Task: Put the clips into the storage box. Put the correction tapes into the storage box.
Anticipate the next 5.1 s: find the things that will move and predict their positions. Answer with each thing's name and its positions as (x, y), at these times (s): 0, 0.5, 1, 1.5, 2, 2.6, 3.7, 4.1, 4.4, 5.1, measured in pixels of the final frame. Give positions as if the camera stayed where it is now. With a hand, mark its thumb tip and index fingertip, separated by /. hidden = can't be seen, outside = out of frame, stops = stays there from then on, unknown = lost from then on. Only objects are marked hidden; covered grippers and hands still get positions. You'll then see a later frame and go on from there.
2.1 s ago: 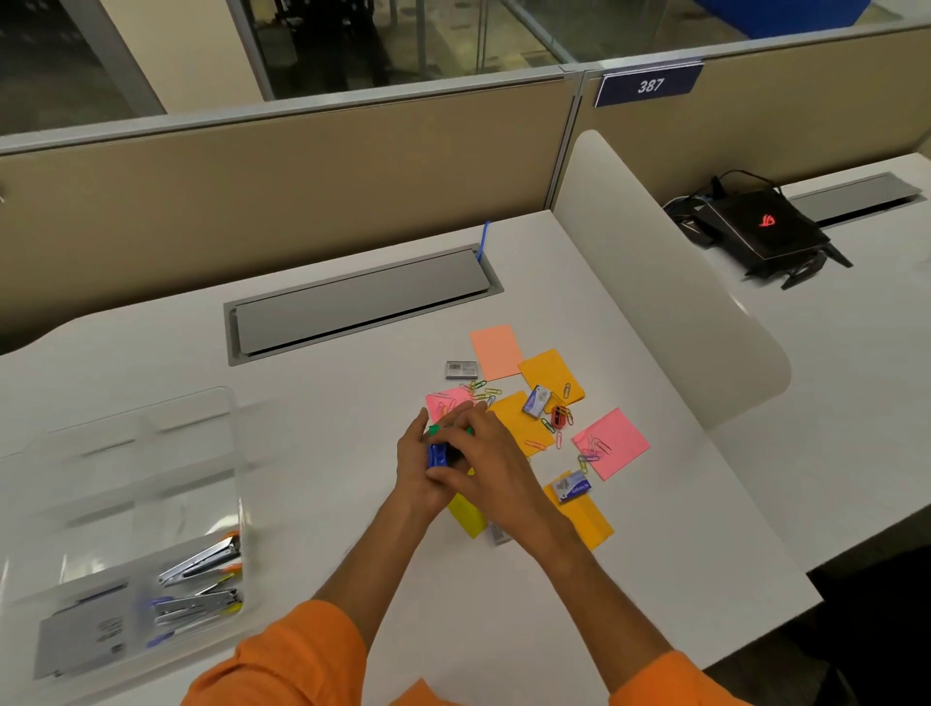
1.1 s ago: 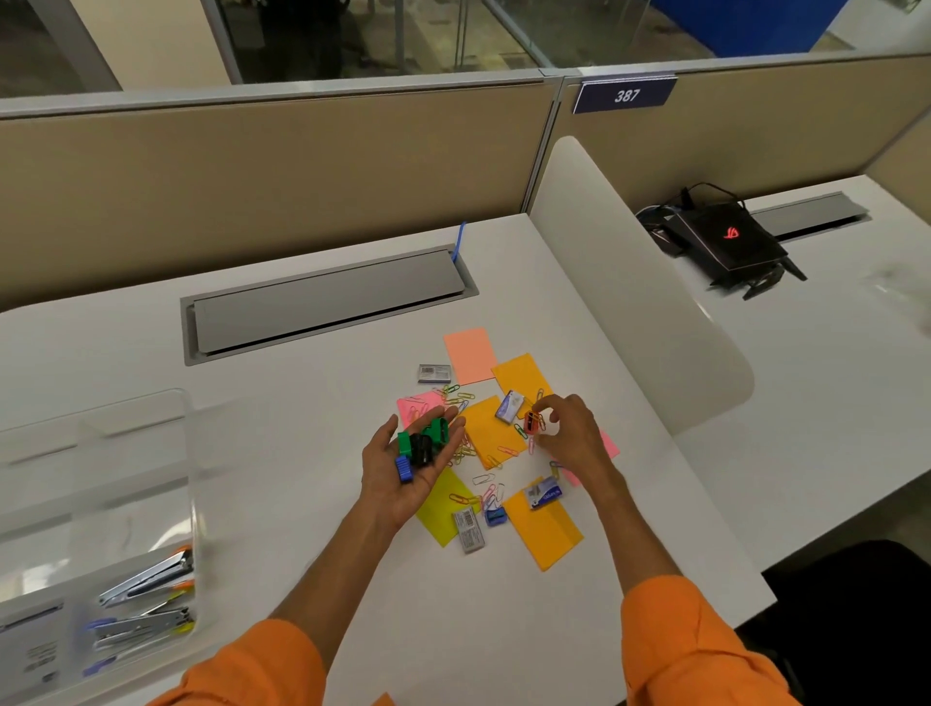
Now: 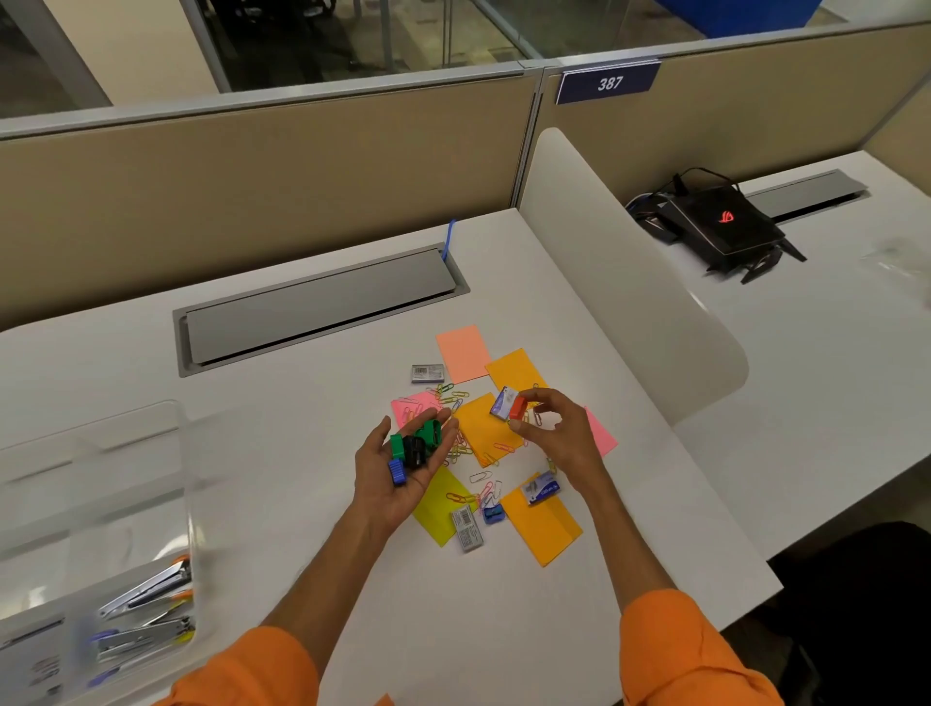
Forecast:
bunch of green, black and blue sharpeners: (413, 448) (412, 453) (399, 447) (323, 453) (191, 516) (93, 553) outside (22, 558) stops
red sharpener: (518, 408) (435, 438) (412, 435) (343, 454) (179, 522) (46, 562) (62, 584) stops
left hand: (399, 418)/(443, 416) (402, 418)/(441, 418) (385, 420)/(424, 412) (272, 446)/(316, 426) (90, 533)/(143, 497) outside/(11, 547) outside (73, 515)/(124, 514) (291, 480)/(332, 492) (403, 484)/(425, 497)
right hand: (511, 423)/(522, 396) (430, 460)/(418, 424) (438, 414)/(431, 392) (350, 434)/(324, 414) (164, 500)/(138, 493) outside outside (174, 496)/(139, 508) (376, 484)/(354, 483) (495, 526)/(493, 501)

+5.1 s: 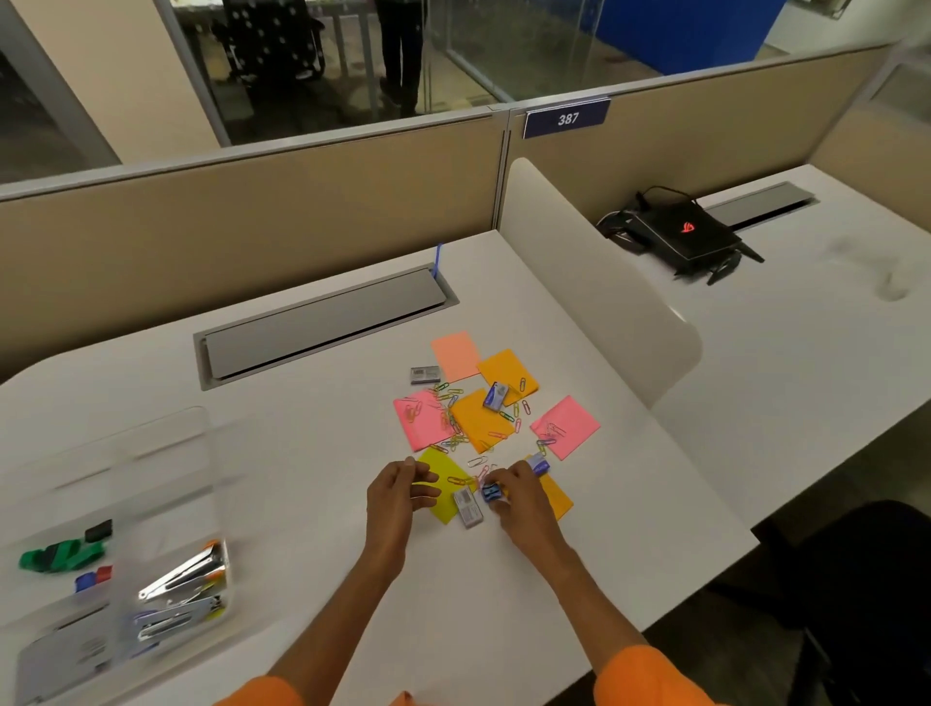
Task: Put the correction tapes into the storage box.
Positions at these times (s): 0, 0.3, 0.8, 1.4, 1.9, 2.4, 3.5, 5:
blue sharpener: (492, 492) (484, 478) (383, 452) (143, 497) (75, 553) (70, 561) (82, 570) (82, 570)
left hand: (408, 462)/(427, 474) (395, 465)/(416, 475) (331, 491)/(347, 495) (94, 557)/(84, 534) (24, 613)/outside (30, 615)/outside (18, 603)/outside (108, 553)/(78, 506)
right hand: (493, 503)/(490, 481) (483, 487)/(485, 471) (373, 465)/(373, 449) (129, 516)/(127, 497) (61, 575)/(63, 548) (57, 580)/(54, 555) (91, 556)/(90, 554) (203, 486)/(187, 471)

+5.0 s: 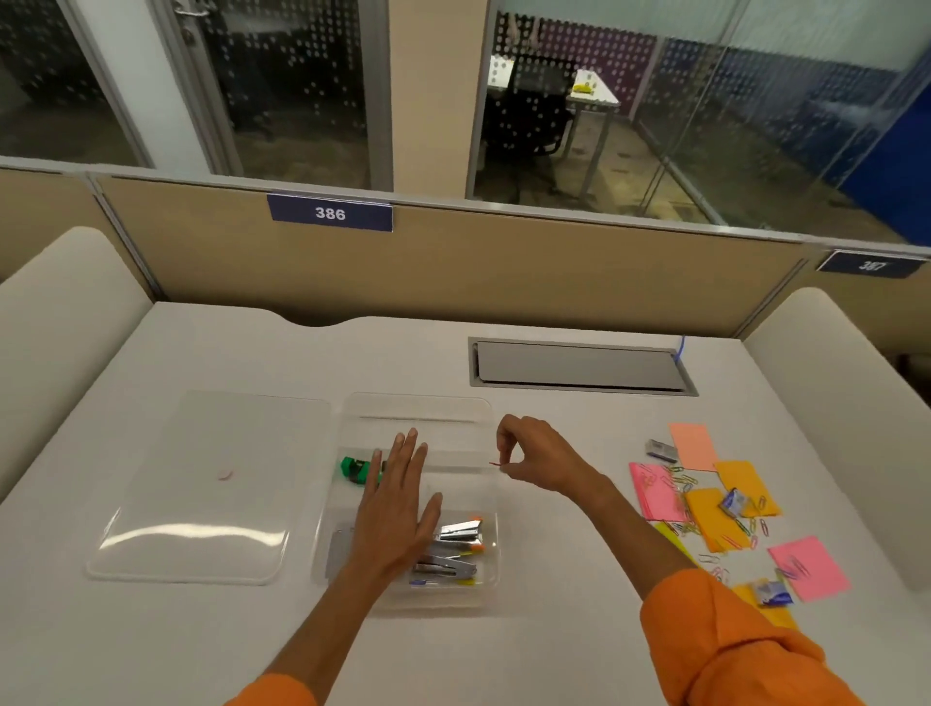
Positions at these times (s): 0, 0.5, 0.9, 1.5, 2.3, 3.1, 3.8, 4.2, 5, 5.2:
red paper clip: (498, 464) (696, 526) (738, 564) hidden hidden hidden hidden hidden hidden hidden
blue and white eraser: (772, 592) (777, 594) (781, 595) (786, 597) (787, 593) (726, 537) (677, 520) (675, 513) (660, 497) (646, 493)
blue and white eraser: (735, 502) (735, 502) (735, 502) (735, 502) (735, 502) (735, 502) (738, 504) (734, 496) (657, 491) (641, 486)
left hand: (443, 492)/(429, 444) (586, 521)/(574, 471) (646, 546)/(632, 496) (689, 598)/(673, 548) (724, 622)/(705, 578) (734, 572)/(719, 530) (679, 519)/(675, 505) (675, 512)/(671, 497) (673, 505)/(659, 494) (656, 499)/(641, 488)
right hand: (510, 471)/(511, 454) (708, 530)/(710, 515) (743, 568)/(749, 553) (804, 608)/(800, 579) (777, 595)/(784, 580) (722, 549)/(736, 542) (728, 516)/(745, 492) (723, 511)/(729, 479) (683, 479)/(683, 453) (680, 455)/(680, 444)

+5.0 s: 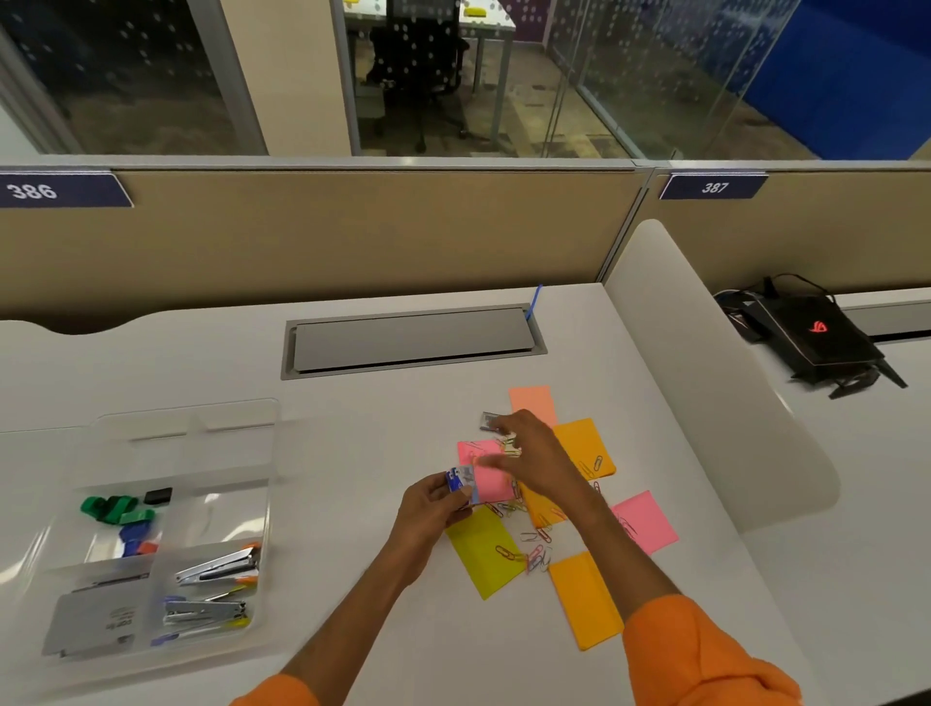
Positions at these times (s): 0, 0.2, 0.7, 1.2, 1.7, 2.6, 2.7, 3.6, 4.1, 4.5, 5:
blue and white eraser: (461, 483) (449, 480) (433, 477) (397, 462) (306, 473) (211, 500) (217, 495) (225, 514) stops
blue and white eraser: (461, 476) (446, 473) (429, 469) hidden hidden hidden hidden (246, 483) (249, 513) stops
grey wrapped eraser: (493, 422) (494, 422) (483, 414) (411, 451) (309, 465) (212, 493) (215, 489) (231, 479) (241, 473) (224, 498) (226, 494)
left hand: (469, 491)/(464, 478) (453, 487)/(448, 474) (435, 482)/(427, 471) (389, 464)/(392, 455) (274, 489)/(294, 472) (51, 505)/(55, 485) (50, 506)/(51, 483) (61, 503)/(59, 481) (70, 503)/(59, 478) (69, 503)/(62, 478) (56, 492)/(60, 465)
right hand: (484, 459)/(492, 427) (501, 427)/(504, 413) (478, 426)/(485, 416) (399, 473)/(410, 450) (279, 502)/(290, 478) (166, 529)/(205, 514) (168, 525)/(205, 512) (198, 506)/(245, 485) (194, 495)/(252, 473) (214, 511)/(226, 491) (216, 476)/(242, 436)

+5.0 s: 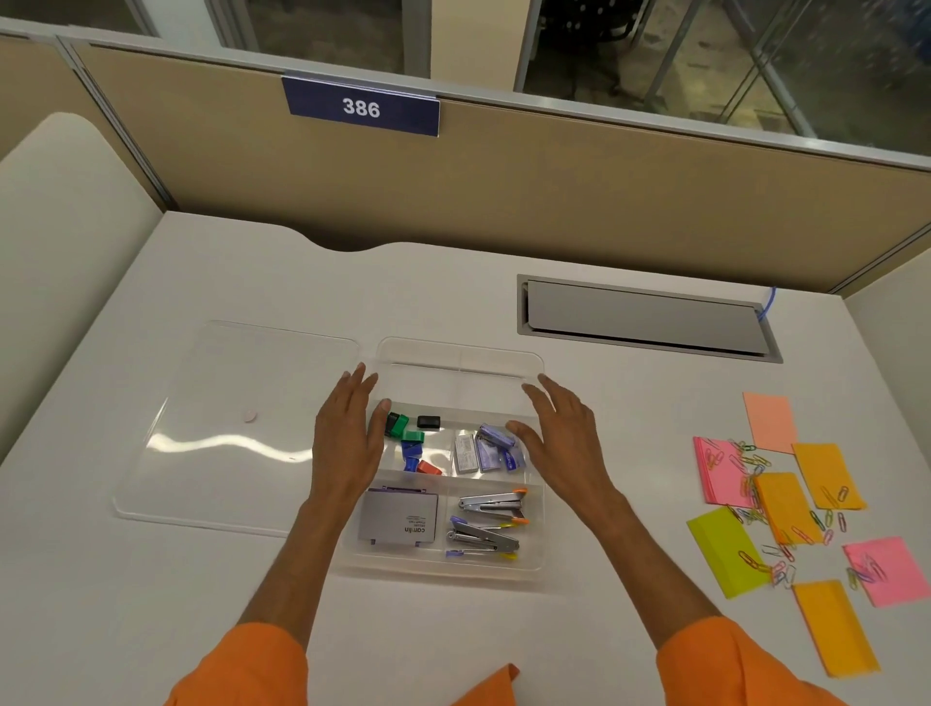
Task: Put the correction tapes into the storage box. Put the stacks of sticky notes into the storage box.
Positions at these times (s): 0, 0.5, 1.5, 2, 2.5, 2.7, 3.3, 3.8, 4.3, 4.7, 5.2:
lime green sticky note pad: (729, 552) (729, 552) (729, 552) (734, 555) (734, 558) (749, 561) (781, 540) (772, 582) hidden hidden hidden
orange sticky note pad: (835, 627) (835, 627) (835, 627) (854, 633) (848, 629) (846, 628) (883, 608) (814, 555) (760, 546) (724, 529) (712, 518)
left hand: (385, 403)/(374, 377) (471, 414)/(456, 377) (732, 506)/(716, 465) (744, 571)/(701, 518) (743, 572)/(697, 528) (753, 575)/(719, 540) (778, 543)/(775, 540) (774, 557)/(774, 531) (745, 542)/(732, 518) (712, 528)/(691, 500) (697, 516)/(681, 491)
right hand: (514, 421)/(529, 388) (586, 427)/(594, 398) (858, 571)/(865, 542) (838, 637)/(886, 633) (831, 637)/(877, 636) (835, 637)/(868, 637) (896, 610)/(898, 596) (833, 556)/(836, 540) (795, 543)/(803, 540) (783, 510)/(816, 498) (784, 504)/(810, 497)

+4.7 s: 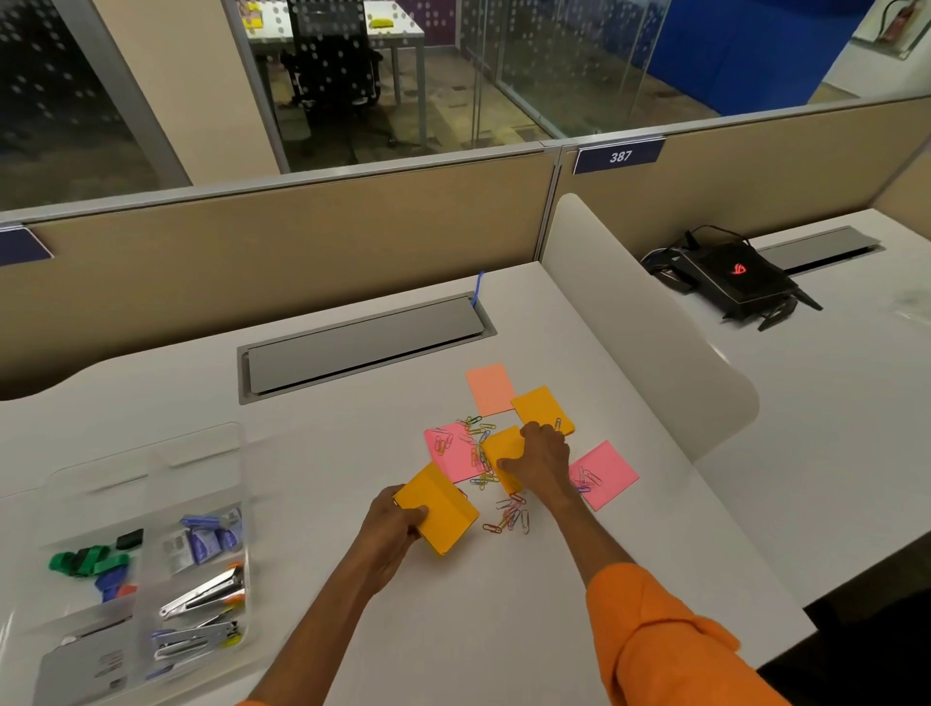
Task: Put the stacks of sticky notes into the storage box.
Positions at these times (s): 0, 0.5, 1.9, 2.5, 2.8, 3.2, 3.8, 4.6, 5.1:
orange sticky note pad: (436, 508) (429, 501) (443, 502) (431, 489) (424, 483) (425, 481) (434, 476) hidden hidden
orange sticky note pad: (505, 456) (510, 461) (445, 493) (432, 484) (426, 479) (425, 477) (434, 471) (392, 490) (389, 487)
peach sticky note pad: (492, 389) (492, 389) (492, 389) (488, 386) (487, 389) (496, 376) (465, 416) (430, 498) (424, 495)
left hand: (424, 513)/(414, 493) (415, 507)/(406, 489) (424, 484)/(418, 477) (410, 474)/(404, 468) (405, 470)/(400, 463) (405, 469)/(401, 461) (408, 464)/(408, 454) (413, 498)/(407, 482) (409, 491)/(402, 477)
right hand: (497, 463)/(526, 440) (504, 457)/(529, 440) (448, 460)/(464, 444) (476, 392)/(512, 378) (479, 395)/(513, 378) (503, 370)/(514, 374) (477, 404)/(480, 400) (533, 428)/(563, 415) (532, 421)/(551, 408)

